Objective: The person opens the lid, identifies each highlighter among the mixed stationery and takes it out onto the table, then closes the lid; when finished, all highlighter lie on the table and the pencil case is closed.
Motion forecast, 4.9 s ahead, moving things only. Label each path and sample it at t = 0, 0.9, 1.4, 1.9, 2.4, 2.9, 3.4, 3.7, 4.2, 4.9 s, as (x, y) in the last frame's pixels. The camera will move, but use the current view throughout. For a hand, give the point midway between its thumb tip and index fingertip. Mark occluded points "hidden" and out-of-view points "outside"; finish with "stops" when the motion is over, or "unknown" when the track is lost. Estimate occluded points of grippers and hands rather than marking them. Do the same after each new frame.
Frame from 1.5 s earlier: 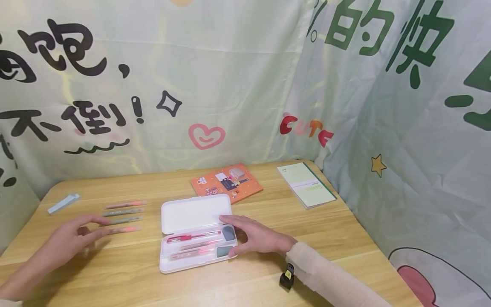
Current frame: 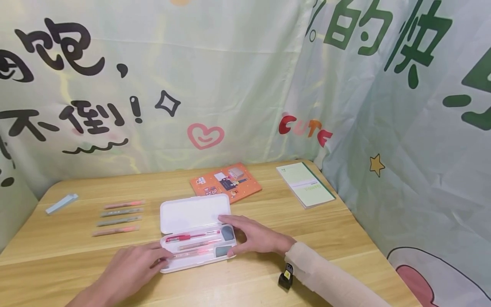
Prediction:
pink-orange highlighter: (191, 253) (187, 258) (178, 248) (136, 236) (116, 237) (108, 244) (111, 242) stops
left hand: (174, 264) (175, 264) (159, 249) (116, 236) (97, 239) (92, 242) (96, 242) (96, 242) (98, 242) (124, 235)

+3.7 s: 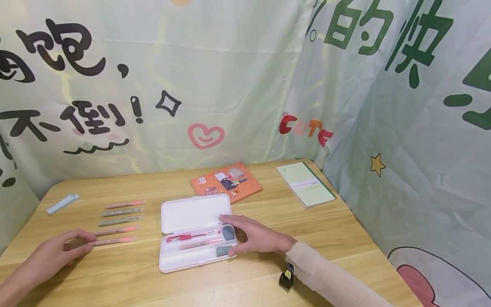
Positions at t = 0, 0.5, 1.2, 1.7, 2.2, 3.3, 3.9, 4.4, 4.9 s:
pink-orange highlighter: (201, 244) (201, 244) (201, 244) (201, 244) (201, 244) (194, 244) (142, 239) (109, 247) (104, 255)
left hand: (97, 242) (99, 242) (125, 234) (170, 241) (186, 249) (183, 245) (125, 241) (89, 251) (87, 255)

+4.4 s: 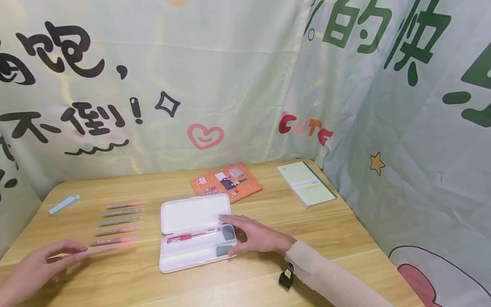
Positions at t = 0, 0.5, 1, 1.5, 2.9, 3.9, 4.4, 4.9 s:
pink-orange highlighter: (110, 246) (105, 255) (109, 256) (110, 256) hidden (106, 257) stops
left hand: (90, 251) (88, 255) (94, 257) (97, 258) (141, 238) (173, 245) (172, 246) (168, 236)

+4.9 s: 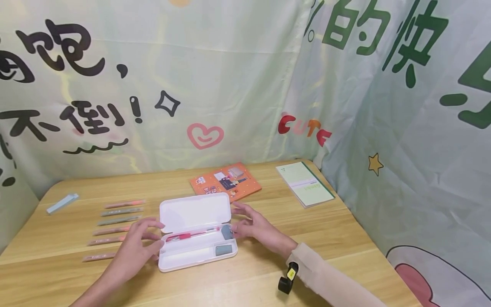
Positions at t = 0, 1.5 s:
left hand: (167, 236) (171, 248)
right hand: (235, 215) (232, 234)

